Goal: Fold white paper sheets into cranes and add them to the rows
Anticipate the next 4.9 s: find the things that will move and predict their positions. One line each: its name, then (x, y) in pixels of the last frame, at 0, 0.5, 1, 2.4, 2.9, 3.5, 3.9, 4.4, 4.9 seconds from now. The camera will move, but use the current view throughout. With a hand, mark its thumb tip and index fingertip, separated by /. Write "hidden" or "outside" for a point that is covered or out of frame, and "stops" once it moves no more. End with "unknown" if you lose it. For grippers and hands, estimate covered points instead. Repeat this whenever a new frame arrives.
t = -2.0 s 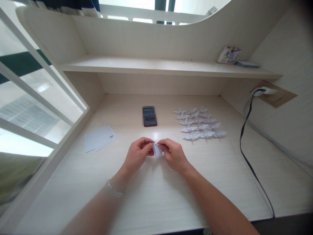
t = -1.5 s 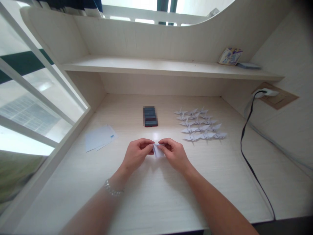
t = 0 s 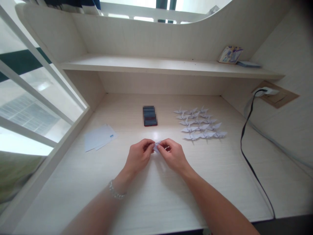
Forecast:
folded white origami paper: (156, 148) (154, 144) (153, 146) (157, 146) (156, 147) (150, 146) (150, 148) (149, 147) (152, 149)
left hand: (155, 145)/(156, 145) (153, 145)/(150, 144) (153, 148)/(155, 140) (152, 150)/(159, 142) (152, 151)/(157, 142) (152, 143)/(149, 142) (155, 143)/(155, 141) stops
right hand: (160, 146)/(159, 148) (162, 146)/(158, 146) (160, 147)/(156, 144) (164, 148)/(158, 142) (163, 149)/(157, 142) (156, 146)/(155, 144) (155, 148)/(155, 143) (154, 150)/(155, 147) (156, 146)/(153, 144)

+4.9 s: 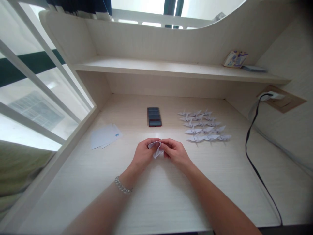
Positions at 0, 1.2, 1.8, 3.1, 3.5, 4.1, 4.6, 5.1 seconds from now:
folded white origami paper: (157, 149) (159, 153) (160, 149) (161, 149) (162, 150) (163, 148) stops
left hand: (161, 143)/(161, 142) (163, 151)/(165, 153) (162, 146)/(163, 143) (162, 146)/(162, 143) (162, 145)/(163, 143) (162, 145)/(164, 143) (164, 146)/(167, 144) (165, 146)/(167, 143)
right hand: (162, 145)/(158, 144) (163, 149)/(160, 147) (163, 146)/(161, 142) (165, 146)/(164, 143) (164, 145)/(164, 145) (166, 145)/(163, 144) (165, 146)/(166, 146) (166, 146)/(167, 147)

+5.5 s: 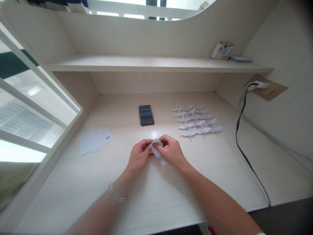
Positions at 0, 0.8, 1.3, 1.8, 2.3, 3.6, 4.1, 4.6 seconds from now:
folded white origami paper: (156, 147) (155, 146) (153, 148) (153, 148) (154, 153) (155, 158) (155, 156) (153, 147)
left hand: (155, 144)/(157, 142) (154, 144)/(155, 143) (153, 145)/(154, 143) (153, 145)/(154, 143) (156, 150)/(156, 152) (156, 153)/(156, 157) (156, 153)/(156, 157) (152, 144)/(154, 144)
right hand: (157, 145)/(158, 145) (157, 143)/(154, 143) (156, 143)/(152, 143) (155, 144)/(151, 143) (158, 145)/(155, 138) (156, 148)/(155, 142) (159, 141)/(157, 139) (154, 146)/(154, 144)

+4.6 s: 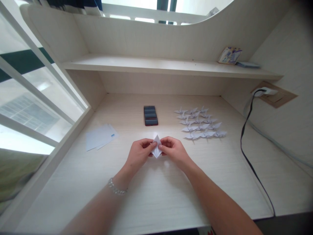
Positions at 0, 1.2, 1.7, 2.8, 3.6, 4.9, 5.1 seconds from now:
left hand: (157, 144)/(158, 143) (159, 150)/(157, 137) (160, 148)/(157, 139) (158, 146)/(156, 139) (160, 148)/(156, 141) (161, 153)/(159, 139) (159, 146)/(159, 141)

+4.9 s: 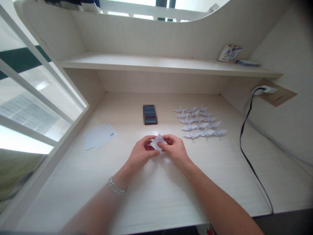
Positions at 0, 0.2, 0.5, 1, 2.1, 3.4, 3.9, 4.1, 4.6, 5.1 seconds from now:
left hand: (160, 152)/(158, 138) (158, 145)/(158, 140) (157, 144)/(157, 140) (155, 143)/(157, 141) (158, 148)/(158, 142) (157, 147)/(156, 141) (155, 145)/(154, 138) (154, 144)/(152, 136) (152, 140)/(152, 137) (154, 141)/(152, 137)

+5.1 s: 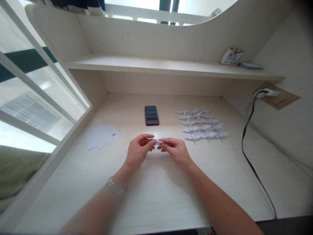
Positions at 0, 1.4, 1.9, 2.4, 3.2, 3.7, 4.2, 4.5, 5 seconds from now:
folded white origami paper: (156, 141) (157, 147) (155, 149) (155, 146) (153, 146) (160, 145) (155, 145) stops
left hand: (156, 142)/(154, 138) (159, 147)/(158, 137) (158, 148)/(157, 143) (159, 146)/(158, 144) (151, 148)/(155, 141) (157, 149)/(162, 142) (157, 145)/(159, 142) stops
right hand: (161, 145)/(159, 142) (163, 144)/(160, 140) (163, 146)/(160, 144) (162, 146)/(159, 144) (156, 154)/(155, 142) (168, 144)/(162, 141) (161, 145)/(158, 139) (163, 142)/(161, 141) (160, 146)/(158, 141)

